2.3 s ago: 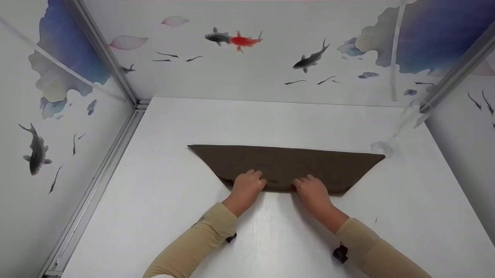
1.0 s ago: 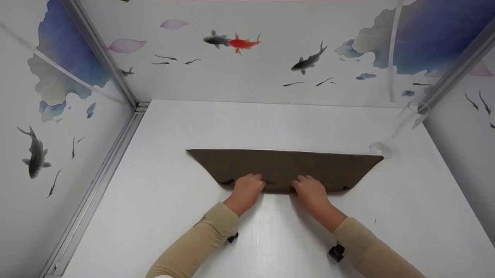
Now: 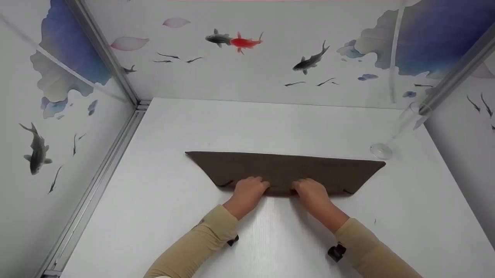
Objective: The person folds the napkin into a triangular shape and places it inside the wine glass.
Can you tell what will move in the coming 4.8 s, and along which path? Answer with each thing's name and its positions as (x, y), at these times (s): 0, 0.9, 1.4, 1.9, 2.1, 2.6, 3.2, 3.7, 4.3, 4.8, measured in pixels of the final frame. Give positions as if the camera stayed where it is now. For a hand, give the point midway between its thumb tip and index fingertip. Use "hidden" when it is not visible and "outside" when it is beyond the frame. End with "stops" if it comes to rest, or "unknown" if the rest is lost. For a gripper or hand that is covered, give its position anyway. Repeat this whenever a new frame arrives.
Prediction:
left hand: (267, 189) (266, 188) (267, 187) (259, 186) (258, 187) (258, 188) (254, 182) stops
right hand: (299, 192) (299, 186) (309, 187) (314, 187) (316, 188) (321, 191) (321, 186) (322, 184) stops

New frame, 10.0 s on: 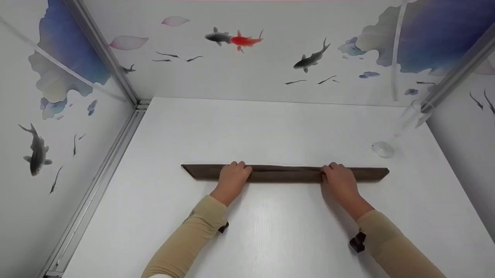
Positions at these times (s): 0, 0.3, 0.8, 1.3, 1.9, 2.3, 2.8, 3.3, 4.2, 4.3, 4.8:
left hand: (249, 174) (248, 175) (248, 172) (248, 168) (247, 165) (254, 167) (255, 168) (256, 168) (280, 168) stops
right hand: (326, 175) (325, 175) (322, 176) (321, 174) (321, 173) (320, 173) (306, 171) (291, 170) stops

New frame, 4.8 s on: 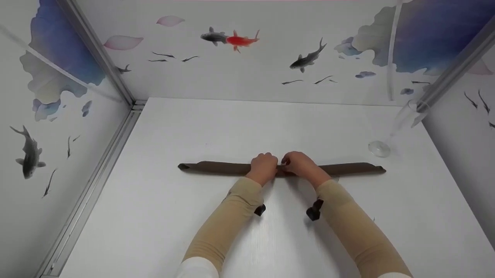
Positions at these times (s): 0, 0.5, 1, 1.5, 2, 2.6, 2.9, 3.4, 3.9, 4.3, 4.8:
brown cloth napkin: (281, 170) (280, 170) (278, 163) (276, 148) (275, 132) (277, 118) (282, 112) (287, 108) (284, 114) (289, 125) (292, 132)
left hand: (278, 169) (279, 169) (278, 161) (276, 146) (276, 131) (276, 118) (281, 114) (284, 109) (282, 116) (289, 125) (298, 124)
right hand: (286, 167) (285, 171) (281, 164) (280, 149) (282, 132) (286, 119) (290, 113) (299, 107) (303, 105) stops

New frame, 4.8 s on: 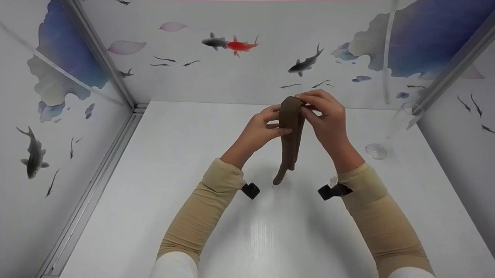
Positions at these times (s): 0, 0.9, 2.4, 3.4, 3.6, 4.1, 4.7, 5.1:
brown cloth napkin: (290, 133) (284, 135) (269, 135) (250, 138) (248, 138) (248, 139) (248, 136) (247, 132)
clear wine glass: (398, 126) (398, 126) (398, 126) (398, 126) (398, 126) (398, 124) (388, 124) (370, 128)
left hand: (296, 125) (292, 118) (274, 116) (255, 118) (253, 118) (252, 119) (254, 115) (254, 112)
right hand: (301, 104) (296, 123) (314, 132) (406, 113) (407, 114) (407, 116) (397, 117) (378, 120)

